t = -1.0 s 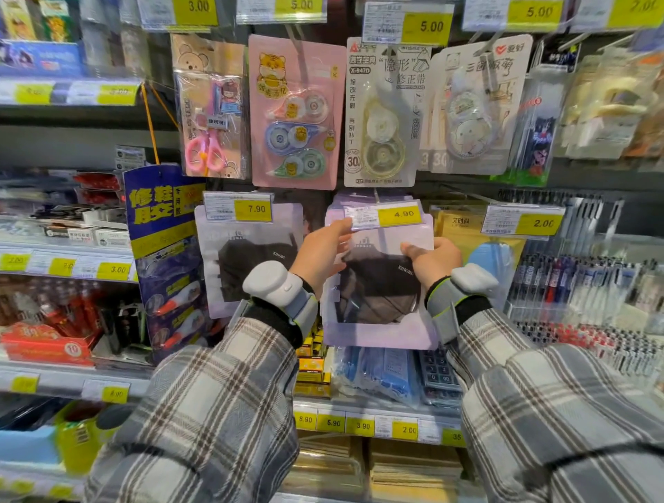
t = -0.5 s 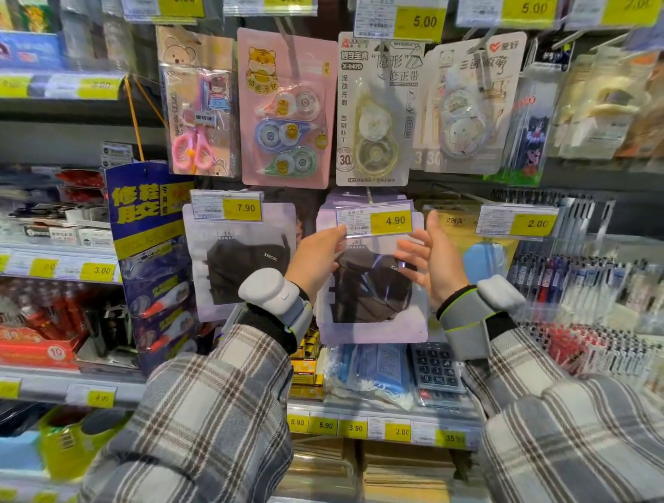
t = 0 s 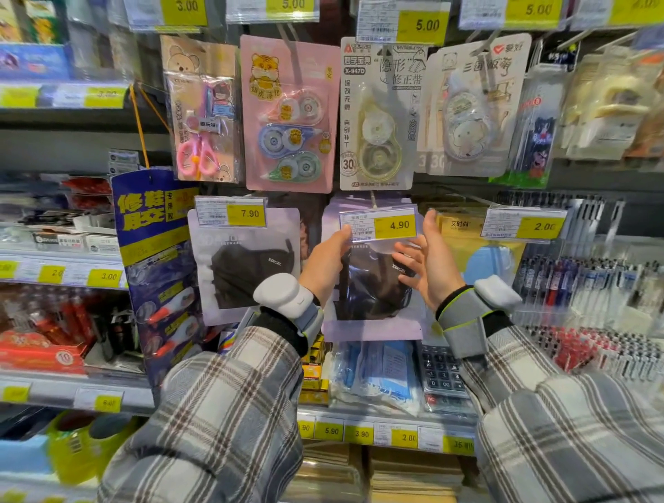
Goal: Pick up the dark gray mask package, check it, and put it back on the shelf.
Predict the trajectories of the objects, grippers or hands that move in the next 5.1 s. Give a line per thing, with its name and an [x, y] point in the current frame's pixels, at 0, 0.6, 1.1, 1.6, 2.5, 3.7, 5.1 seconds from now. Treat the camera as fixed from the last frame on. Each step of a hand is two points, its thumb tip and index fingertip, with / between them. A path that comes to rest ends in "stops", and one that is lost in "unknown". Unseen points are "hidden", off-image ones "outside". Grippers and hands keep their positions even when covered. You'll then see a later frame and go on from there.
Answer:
dark gray mask in lilac package: [248, 267] [248, 267] [248, 267] [250, 264] [245, 281] [380, 319] [381, 292]
4.90 price tag: [379, 225] [379, 225] [379, 225] [379, 225] [379, 225] [379, 225] [382, 209]
left hand: [352, 228]/[364, 227] [325, 248]/[328, 237] [225, 262]/[229, 251] [212, 263]/[205, 241] [209, 273]/[192, 251] [330, 267]/[338, 262] [347, 202]/[357, 222]
right hand: [428, 211]/[397, 231] [372, 245]/[346, 270] [281, 283]/[287, 262] [269, 261]/[307, 241] [263, 264]/[296, 242] [410, 272]/[412, 264] [400, 250]/[406, 242]

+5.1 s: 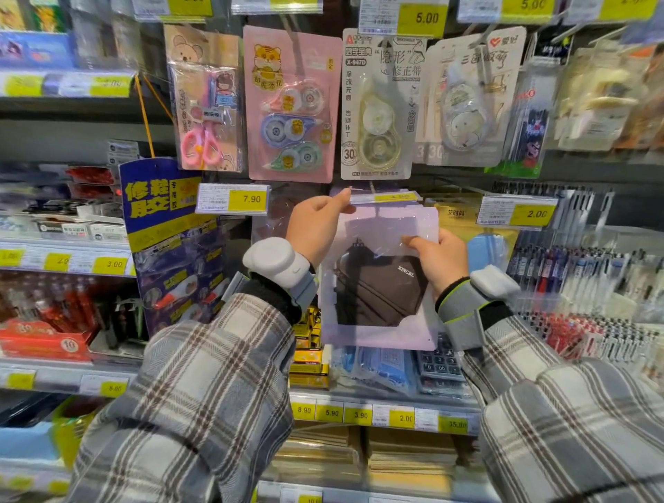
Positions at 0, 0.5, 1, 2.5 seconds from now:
4.90 price tag: [382, 197] [380, 198] [377, 213] [377, 213]
left hand: [348, 189]/[358, 209] [347, 190]/[359, 209] [353, 224]/[362, 228] [345, 242]/[335, 227]
right hand: [399, 237]/[404, 229] [401, 236]/[408, 228] [401, 231]/[416, 228] [413, 254]/[412, 239]

